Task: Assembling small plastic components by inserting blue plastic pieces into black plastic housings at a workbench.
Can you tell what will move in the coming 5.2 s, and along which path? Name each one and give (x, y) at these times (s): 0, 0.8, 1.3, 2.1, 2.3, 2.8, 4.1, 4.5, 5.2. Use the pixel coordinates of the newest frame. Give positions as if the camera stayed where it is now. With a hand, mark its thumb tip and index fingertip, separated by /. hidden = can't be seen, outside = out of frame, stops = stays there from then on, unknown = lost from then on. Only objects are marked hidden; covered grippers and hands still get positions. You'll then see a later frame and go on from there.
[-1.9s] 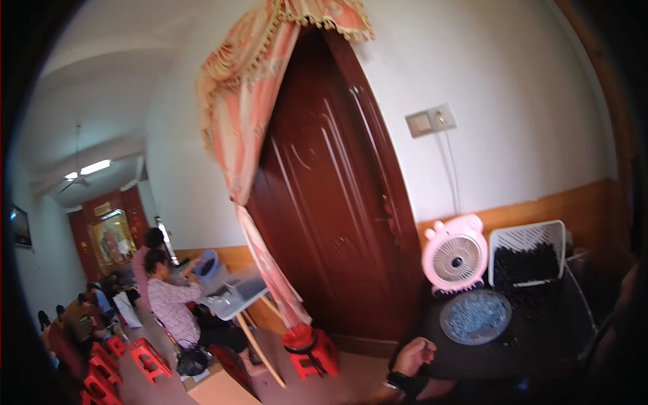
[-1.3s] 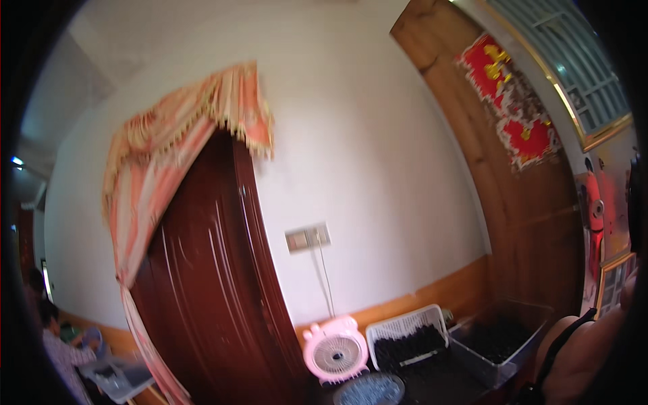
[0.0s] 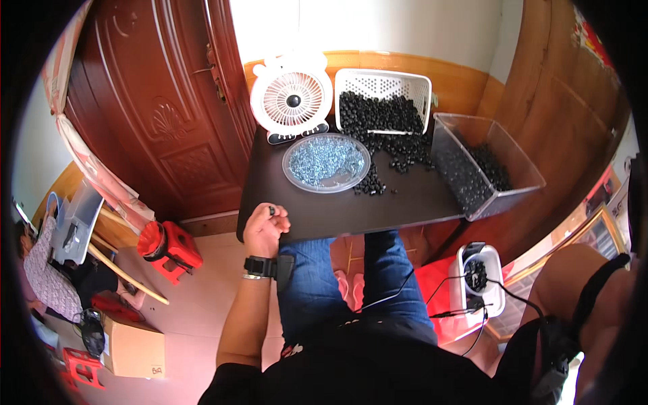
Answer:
black plastic housing: (271, 211) (341, 206) (357, 201) (355, 204) (355, 205) (355, 210) (353, 206) (355, 208) (359, 209)
left hand: (265, 210)/(274, 213) (331, 200)/(343, 211) (349, 197)/(360, 204) (346, 200)/(357, 208) (346, 200)/(357, 207) (349, 206)/(357, 212) (344, 203)/(355, 210) (348, 202)/(360, 208) (348, 209)/(361, 212)
right hand: (609, 324)/(614, 256) (356, 202)/(348, 192) (372, 198)/(369, 200) (372, 198)/(368, 193) (370, 198)/(366, 194) (368, 199)/(364, 199) (354, 217)/(358, 197) (355, 222)/(359, 198) (356, 217)/(362, 197)

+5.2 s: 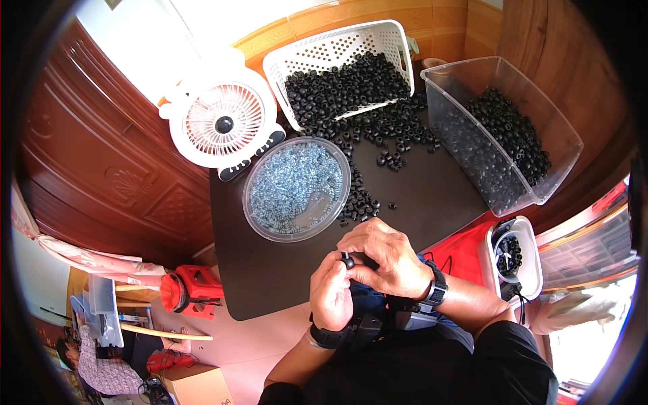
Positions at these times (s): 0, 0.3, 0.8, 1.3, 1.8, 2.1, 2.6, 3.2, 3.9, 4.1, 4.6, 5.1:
left hand: (333, 265)/(352, 259) (334, 266)/(352, 260) (334, 263)/(352, 251) (337, 264)/(360, 257) (336, 261)/(357, 256) (336, 265)/(352, 265) (333, 264)/(354, 266) (333, 261)/(355, 267) (333, 260)/(353, 262) (329, 262)/(348, 264) (314, 261)/(333, 265) (308, 258)/(324, 261)
right hand: (346, 275)/(346, 248) (344, 277)/(345, 253) (348, 276)/(343, 250) (352, 270)/(348, 249) (352, 266)/(347, 249) (350, 271)/(343, 252) (349, 273)/(363, 258) (361, 259)/(382, 249) (512, 144)/(516, 136) (416, 203)/(414, 193) (388, 191)/(389, 182) (371, 160)/(369, 154)

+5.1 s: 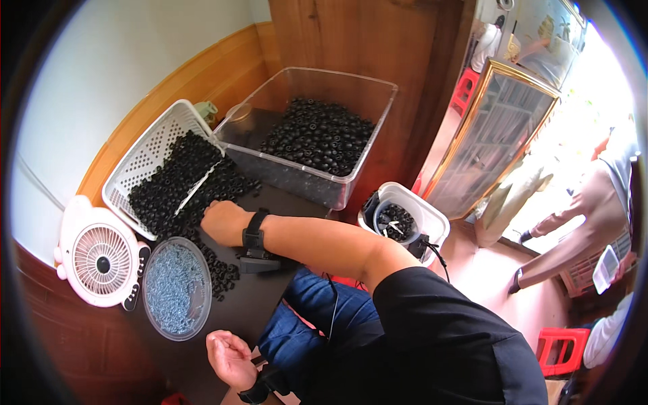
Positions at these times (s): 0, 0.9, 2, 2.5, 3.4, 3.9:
black plastic housing: hidden hidden (219, 348) (224, 344) (219, 341) (191, 326)
small translucent blue piece: hidden hidden hidden hidden (206, 333) (184, 307)
left hand: (211, 341)/(226, 336) (216, 345)/(226, 327) (213, 352)/(224, 346) (223, 348)/(230, 342) (215, 347)/(224, 335) (188, 328)/(191, 318)
right hand: (217, 232)/(215, 227) (239, 344)/(233, 333) (203, 298)/(202, 294) (201, 301)/(202, 298) (205, 328)/(201, 331) (185, 303)/(184, 305)

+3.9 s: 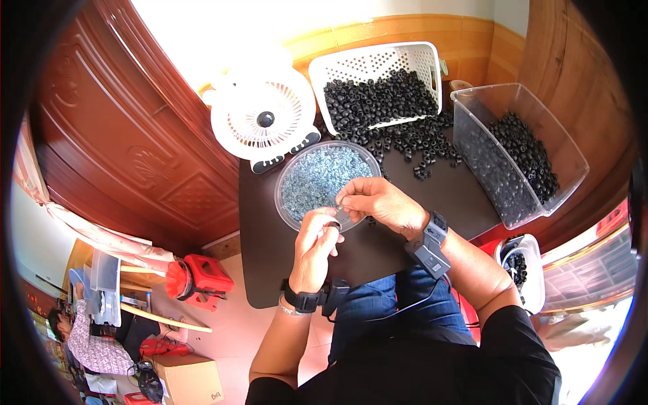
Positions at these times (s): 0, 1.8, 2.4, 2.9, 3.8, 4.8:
left hand: (330, 226)/(337, 220) (354, 154)/(357, 156) (353, 158)/(356, 155) (357, 154)/(358, 152) (303, 184)/(311, 186) (357, 255)/(363, 253)
right hand: (345, 203)/(339, 205) (370, 162)/(367, 164) unknown

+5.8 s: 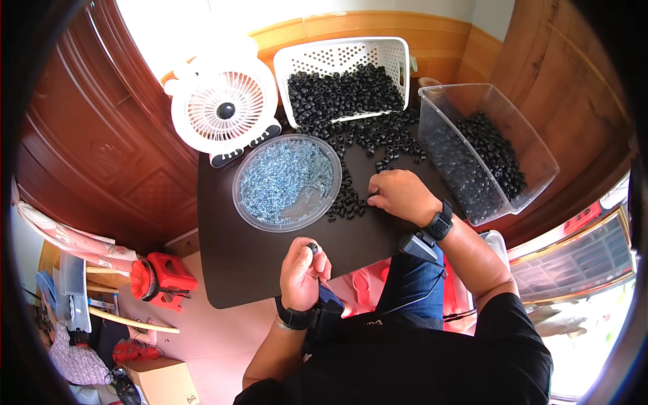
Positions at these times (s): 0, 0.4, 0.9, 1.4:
black plastic housing: (312, 248) (315, 248) (328, 254) (321, 262)
small translucent blue piece: (313, 246) (316, 247) (329, 253) (322, 261)
small black plastic cap: (373, 196) (359, 211) (335, 238) (330, 249)
left hand: (303, 247)/(316, 249) (307, 250)/(318, 248) (322, 254)/(336, 253) (313, 261)/(325, 262)
right hand: (374, 198)/(378, 191) (381, 196)/(381, 192) (343, 236)/(334, 230) (336, 248)/(329, 242)

